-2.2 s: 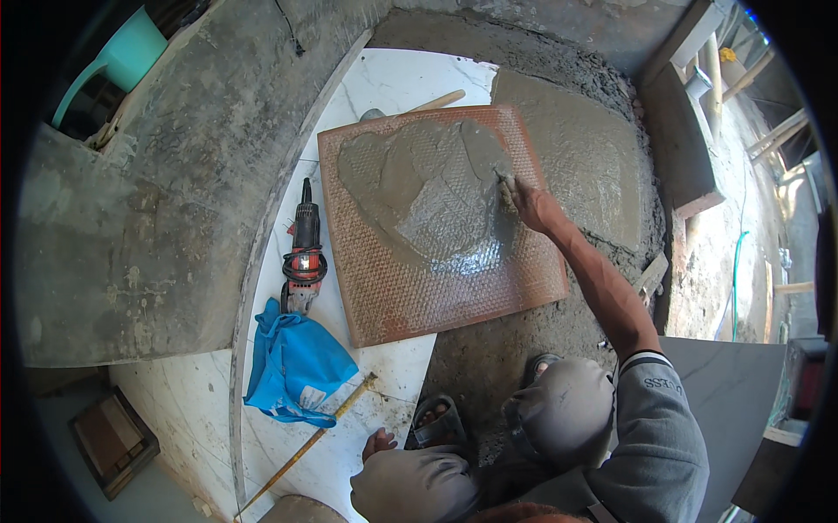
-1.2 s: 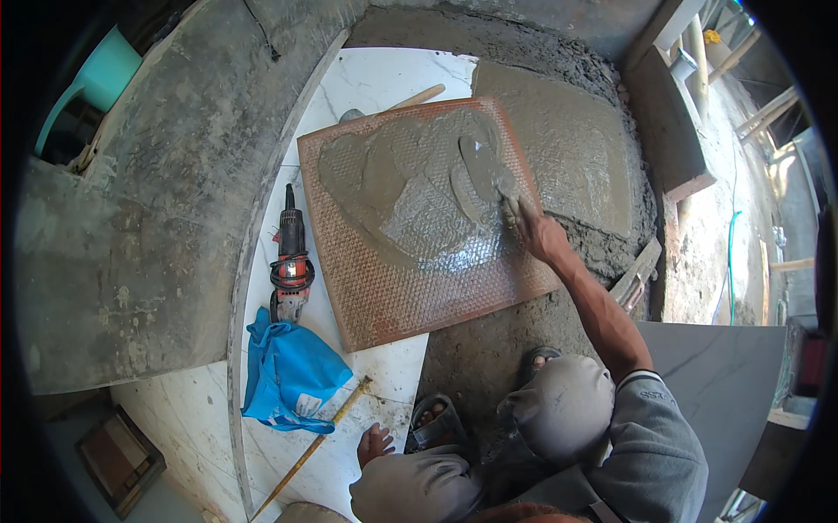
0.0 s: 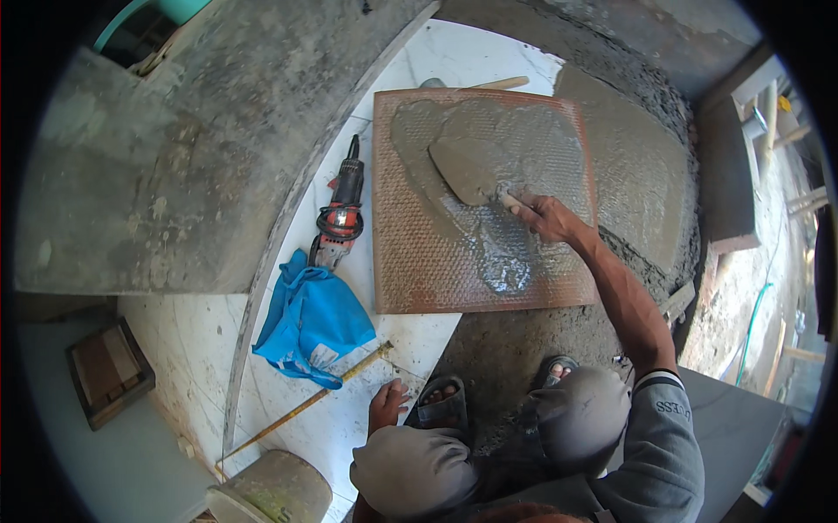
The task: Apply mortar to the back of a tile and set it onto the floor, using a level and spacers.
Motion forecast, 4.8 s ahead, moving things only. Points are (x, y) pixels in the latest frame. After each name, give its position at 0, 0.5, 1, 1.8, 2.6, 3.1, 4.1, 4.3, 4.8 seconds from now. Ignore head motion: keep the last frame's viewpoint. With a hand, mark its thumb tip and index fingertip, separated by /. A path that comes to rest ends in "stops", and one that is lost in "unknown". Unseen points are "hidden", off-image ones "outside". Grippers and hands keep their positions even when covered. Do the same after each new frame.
steel trowel with wooden handle: (477, 179) (444, 199) (446, 138) (504, 150) (447, 225) (457, 209) (476, 245) (511, 269) (534, 258)
left hand: (395, 383)/(396, 380) (403, 380)/(405, 375) (402, 384)/(404, 380) (401, 388)/(405, 384) (404, 389)/(410, 383) (402, 381)/(408, 374) (397, 345)/(397, 334) (394, 352)/(396, 341) (394, 354)/(396, 344)
right hand: (520, 212)/(515, 198) (499, 229)/(490, 205) (479, 170)/(481, 147) (519, 180)/(524, 173) (504, 235)/(496, 220) (505, 234)/(504, 220) (529, 253)/(520, 243) (564, 270)/(556, 253) (587, 260)/(591, 253)

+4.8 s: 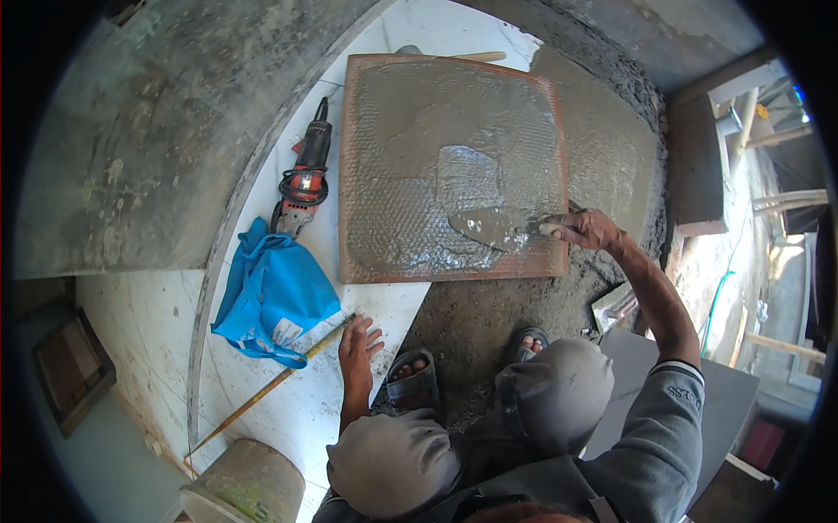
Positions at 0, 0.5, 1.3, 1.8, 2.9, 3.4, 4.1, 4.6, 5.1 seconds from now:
steel trowel with wooden handle: (504, 229) (523, 219) (539, 124) (530, 123) (506, 168) (502, 139) (488, 112) (506, 108) (501, 119)
left hand: (361, 328)/(361, 317) (363, 325)/(363, 315) (363, 327)/(364, 319) (361, 326)/(363, 317) (365, 339)/(369, 330) (355, 360)/(360, 352) (361, 358)/(367, 347) (335, 519)/(340, 507) outside
right hand: (559, 232)/(562, 226) (566, 247)/(565, 235) (549, 154)/(553, 150) (544, 153)/(546, 153) (524, 239)/(537, 226) (530, 208)/(542, 185) (529, 172)/(537, 156) (532, 174)/(539, 170) (540, 174)/(540, 174)

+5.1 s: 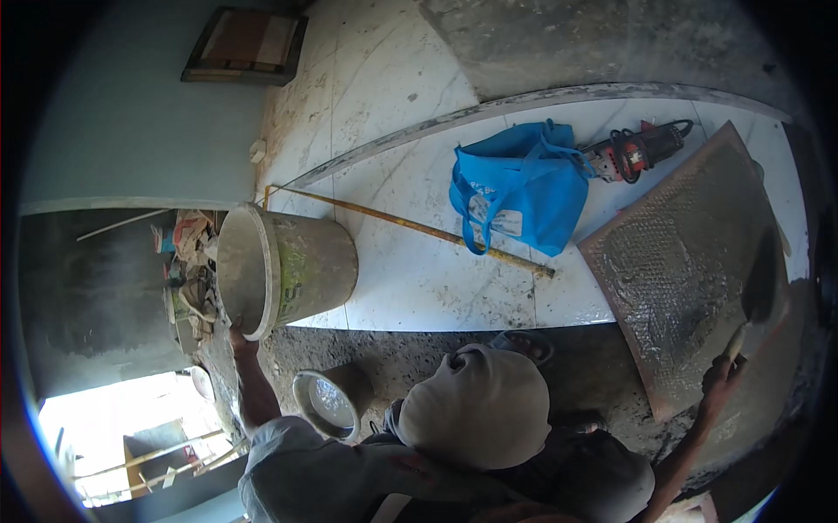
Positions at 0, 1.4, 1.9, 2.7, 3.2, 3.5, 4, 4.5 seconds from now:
steel trowel with wooden handle: (756, 294) (392, 232) (384, 230) (383, 287) (381, 266) (543, 269) (703, 352) (700, 285)
large cement-stained bucket: (284, 269) (345, 249) (349, 246) (346, 248) (349, 238) (355, 232) (327, 224) (323, 227)
left hand: (234, 314)/(241, 304) (305, 272)/(276, 241) (316, 265)/(282, 234) (311, 271)/(278, 241) (300, 269)/(267, 251) (269, 256)/(255, 238) (246, 247)/(254, 238) (242, 252)/(256, 245)
right hand: (731, 356)/(729, 355) (476, 268)/(460, 235) (436, 253)/(413, 232) (407, 286)/(427, 282) (448, 279)/(455, 274) (619, 350)/(613, 322) (686, 416)/(684, 407) (698, 352)/(695, 344)

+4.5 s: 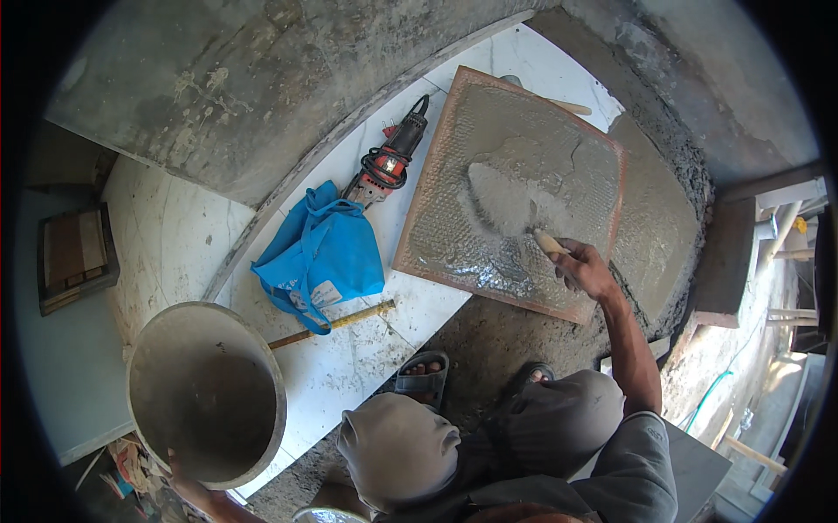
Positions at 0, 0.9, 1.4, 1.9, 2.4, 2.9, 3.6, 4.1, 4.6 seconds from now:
steel trowel with wooden handle: (513, 211) (463, 249) (487, 205) (489, 180) (495, 141) (509, 106) (537, 141) (566, 151) (528, 147)
right hand: (556, 255)/(550, 252) (524, 281)/(520, 266) (536, 246)/(533, 237) (537, 214)/(536, 210) (534, 171)/(538, 175) (533, 129)/(543, 146) (569, 181)/(568, 185) (589, 196)/(587, 197) (561, 182)/(562, 181)

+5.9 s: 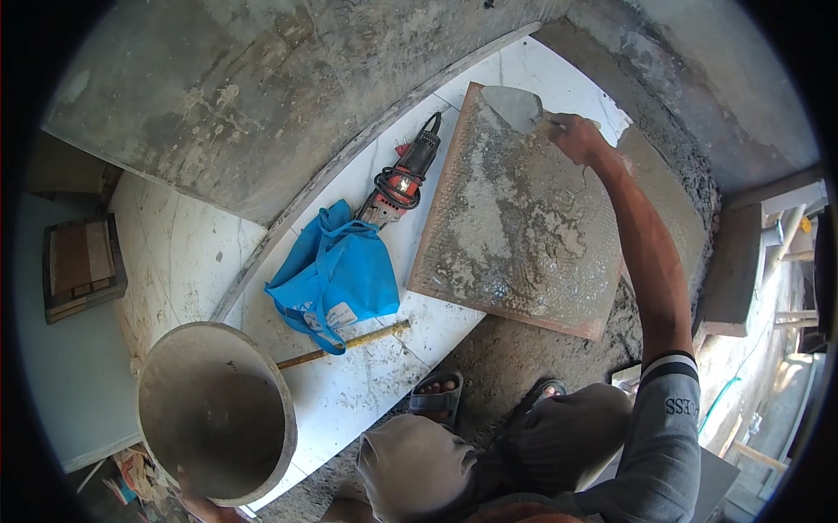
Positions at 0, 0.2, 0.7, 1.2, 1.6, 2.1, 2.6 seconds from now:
steel trowel with wooden handle: (522, 112) (528, 107) (564, 125) (585, 141) (568, 133) (520, 120) (511, 165)
right hand: (556, 131)/(555, 125) (562, 132)/(561, 123) (592, 147)/(593, 140) (613, 170)/(613, 159) (595, 156)/(597, 145) (554, 148)/(554, 135) (559, 203)/(554, 184)

